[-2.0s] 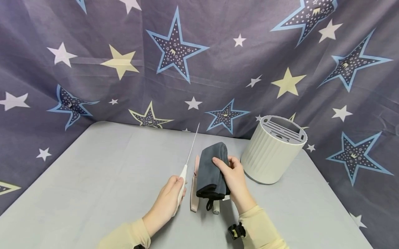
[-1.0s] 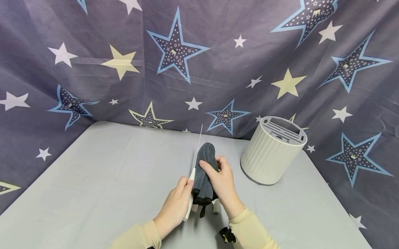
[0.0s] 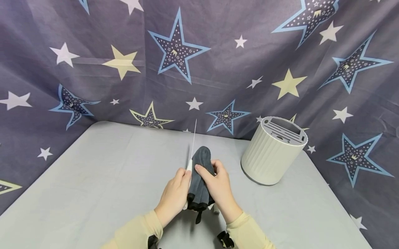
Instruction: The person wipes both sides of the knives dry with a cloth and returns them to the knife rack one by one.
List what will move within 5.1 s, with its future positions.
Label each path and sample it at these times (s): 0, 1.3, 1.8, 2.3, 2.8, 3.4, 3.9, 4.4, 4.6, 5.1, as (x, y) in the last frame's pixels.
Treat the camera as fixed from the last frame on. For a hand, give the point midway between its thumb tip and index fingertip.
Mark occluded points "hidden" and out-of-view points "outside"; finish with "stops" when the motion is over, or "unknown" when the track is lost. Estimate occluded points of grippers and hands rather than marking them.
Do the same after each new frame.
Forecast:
large white kitchen knife: (191, 158) (188, 157) (194, 160) (200, 163) (202, 165) (197, 162) stops
dark gray folded cloth: (201, 178) (197, 187) (202, 182) (209, 177) (213, 172) (219, 171) (220, 173) (223, 174) (223, 174) (217, 175)
left hand: (186, 174) (183, 173) (187, 178) (195, 182) (199, 185) (198, 188) (191, 178) stops
right hand: (196, 166) (192, 171) (197, 167) (203, 163) (209, 160) (219, 158) (222, 161) (224, 161) (224, 162) (219, 163)

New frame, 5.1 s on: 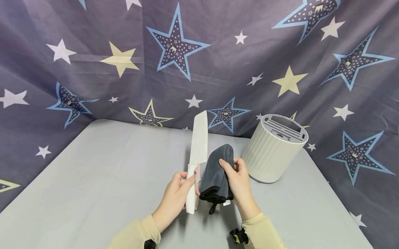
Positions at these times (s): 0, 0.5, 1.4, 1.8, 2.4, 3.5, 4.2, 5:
dark gray folded cloth: (217, 174) (211, 176) (209, 174) (209, 176) (207, 178) (201, 197) (204, 197) (209, 192)
left hand: (189, 174) (191, 176) (191, 172) (191, 173) (189, 171) (183, 166) (186, 167) (191, 173)
right hand: (218, 161) (210, 162) (203, 161) (202, 162) (200, 164) (196, 180) (198, 179) (203, 174)

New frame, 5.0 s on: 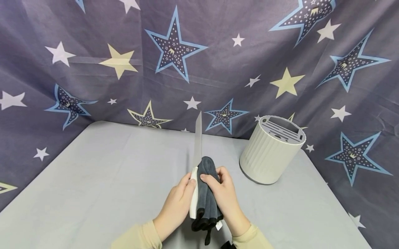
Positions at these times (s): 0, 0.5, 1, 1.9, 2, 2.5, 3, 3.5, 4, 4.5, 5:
large white kitchen knife: (197, 163) (203, 168) (203, 167) (199, 163) (199, 163) (196, 159) (196, 157) (198, 154) (204, 146) (218, 135) (231, 130)
dark gray folded cloth: (207, 193) (212, 190) (215, 188) (209, 195) (209, 196) (207, 199) (213, 196) (227, 192) (233, 193) stops
left hand: (189, 174) (194, 178) (194, 178) (189, 172) (188, 172) (186, 168) (186, 167) (186, 165) (191, 157) (195, 144) (209, 134)
right hand: (201, 175) (205, 173) (209, 172) (204, 178) (203, 179) (202, 183) (211, 180) (225, 177) (231, 177) stops

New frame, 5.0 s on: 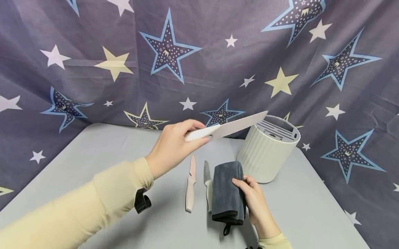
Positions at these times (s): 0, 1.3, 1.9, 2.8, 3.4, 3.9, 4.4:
large white kitchen knife: (223, 129) (260, 114) (266, 99) (276, 98) (282, 94) (279, 111) (283, 113)
left hand: (201, 134) (241, 106) (265, 76) (286, 74) (291, 72) (283, 83) (279, 110)

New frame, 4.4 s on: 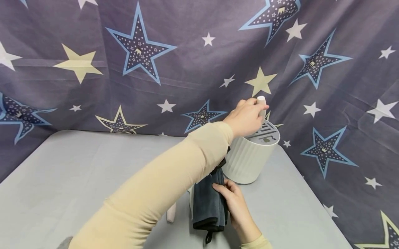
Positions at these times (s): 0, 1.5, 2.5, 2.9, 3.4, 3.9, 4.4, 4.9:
large white kitchen knife: (262, 114) (254, 122) stops
dark gray folded cloth: (209, 199) (211, 196) (211, 196) (210, 196) (210, 197) (209, 198) (211, 196) (215, 186)
small pink knife: (171, 210) (171, 210) (171, 210) (171, 210) (163, 195) (155, 189) (148, 180) (131, 184)
left hand: (259, 111) (215, 131) (172, 175) (167, 191) (165, 195) (160, 189) (156, 177) (157, 182)
right hand: (208, 181) (211, 180) (211, 180) (210, 181) (209, 180) (208, 181) (210, 181) (212, 172)

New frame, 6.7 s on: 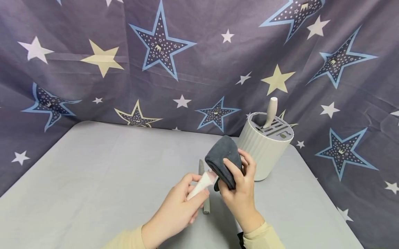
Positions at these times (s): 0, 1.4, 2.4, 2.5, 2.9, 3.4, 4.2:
dark gray folded cloth: (224, 160) (220, 164) (230, 153) (231, 152) (229, 154) (226, 156) (215, 160)
small pink knife: (206, 180) (204, 178) (199, 179) (199, 179) (194, 176) (194, 173) (190, 169)
left hand: (205, 185) (201, 183) (194, 187) (193, 187) (188, 185) (188, 181) (186, 175)
right hand: (218, 168) (213, 172) (222, 157) (223, 157) (221, 158) (217, 161) (207, 166)

